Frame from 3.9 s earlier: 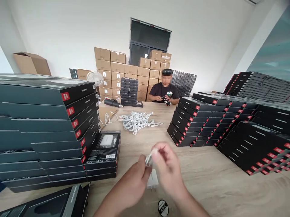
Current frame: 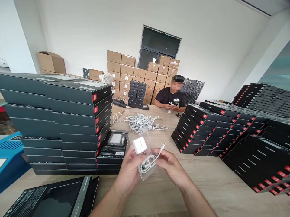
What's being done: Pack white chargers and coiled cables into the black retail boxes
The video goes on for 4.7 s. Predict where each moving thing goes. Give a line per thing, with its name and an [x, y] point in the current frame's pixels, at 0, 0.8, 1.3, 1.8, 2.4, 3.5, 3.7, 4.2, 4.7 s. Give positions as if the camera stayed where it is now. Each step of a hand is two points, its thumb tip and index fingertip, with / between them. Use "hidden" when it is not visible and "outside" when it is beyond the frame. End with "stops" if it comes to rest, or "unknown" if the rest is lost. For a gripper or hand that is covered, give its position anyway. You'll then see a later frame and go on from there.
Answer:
coiled white cable: [148, 163] [152, 170] [151, 167] [153, 170] [152, 176] [147, 169] [147, 170] [148, 172] [148, 175]
white charger: [140, 145] [146, 150] [143, 147] [146, 150] [147, 152] [141, 149] [141, 150] [142, 149] [144, 153]
clear plastic tray: [143, 154] [149, 160] [147, 157] [149, 160] [149, 163] [144, 160] [143, 161] [145, 160] [146, 163]
left hand: [147, 153]/[146, 141] [155, 159]/[150, 144] [152, 155]/[146, 142] [156, 158]/[151, 143] [156, 163]/[153, 150] [149, 158]/[144, 143] [150, 158]/[144, 143] [146, 163]/[147, 146] [147, 167]/[150, 148]
right hand: [155, 159]/[151, 151] [159, 151]/[155, 146] [158, 150]/[157, 149] [159, 150]/[156, 145] [157, 153]/[153, 153] [154, 155]/[148, 145] [154, 156]/[148, 145] [159, 151]/[158, 140] [154, 163]/[151, 143]

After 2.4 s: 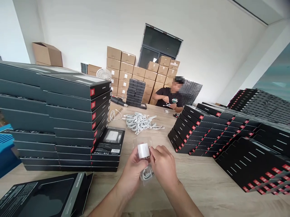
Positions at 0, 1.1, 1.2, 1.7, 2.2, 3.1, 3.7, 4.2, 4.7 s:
coiled white cable: [147, 174] [143, 167] [142, 168] [144, 170] [143, 173] [152, 164] [152, 153] [148, 147] [150, 154]
white charger: [144, 151] [138, 147] [138, 148] [139, 147] [140, 151] [155, 149] [161, 142] [164, 136] [161, 139]
clear plastic tray: [145, 162] [141, 158] [140, 158] [141, 157] [142, 161] [154, 157] [156, 148] [157, 141] [156, 146]
black retail box: [48, 196] [48, 196] [48, 196] [48, 196] [48, 196] [54, 214] [114, 216] [141, 172] [153, 171]
left hand: [152, 162]/[149, 149] [145, 156]/[141, 142] [146, 156]/[141, 141] [142, 161]/[144, 145] [143, 165]/[146, 147] outside/[83, 183] outside/[123, 178] [136, 176]/[138, 142] [147, 169]/[147, 135]
right hand: [153, 152]/[149, 151] [150, 154]/[145, 144] [150, 154]/[145, 143] [155, 149]/[154, 139] [150, 161]/[147, 141] [162, 150]/[161, 143] [168, 144]/[169, 140] [172, 144]/[173, 138] [187, 141]/[176, 135]

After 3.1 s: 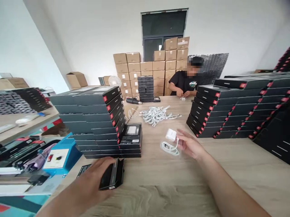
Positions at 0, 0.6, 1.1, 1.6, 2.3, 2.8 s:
coiled white cable: [169, 148] [168, 139] [159, 133] [161, 138] hidden hidden
white charger: [171, 135] [174, 128] [173, 122] [170, 125] [176, 124] [168, 144]
clear plastic tray: [170, 142] [171, 134] [167, 127] [166, 131] [178, 126] [170, 148]
black retail box: [103, 175] [139, 179] [154, 151] [162, 148] [176, 139] [170, 146]
left hand: [109, 187]/[117, 162] [132, 189]/[144, 158] [153, 156]/[150, 130] [160, 150]/[156, 123] [180, 148]/[162, 124] [163, 139]/[158, 125]
right hand: [176, 135]/[176, 129] [182, 129]/[182, 125] [181, 127]/[184, 122] [195, 122]/[185, 119] [188, 125]/[182, 122] [187, 125]/[185, 122]

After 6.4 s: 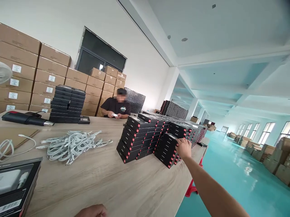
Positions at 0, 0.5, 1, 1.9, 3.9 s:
black retail box: [176, 138] [98, 204] [97, 202] outside hidden
right hand: [176, 145]/[174, 140] outside [104, 182]/[101, 178] [103, 200]/[97, 200] outside

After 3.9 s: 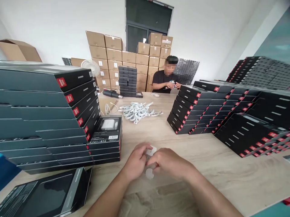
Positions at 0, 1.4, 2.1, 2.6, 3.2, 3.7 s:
white charger: [151, 151] [150, 161] [148, 163] stops
coiled white cable: hidden hidden [154, 124] [142, 135] [148, 137] [145, 138]
left hand: [144, 157]/[153, 150] [147, 168]/[153, 157] [144, 150]/[147, 145] [141, 137]/[144, 140] [145, 142]/[150, 149] [141, 136]/[140, 148]
right hand: [152, 172]/[147, 173] [141, 124]/[139, 117] [154, 122]/[156, 120] [141, 144]/[139, 135] [152, 133]/[150, 135] [152, 132]/[151, 136]

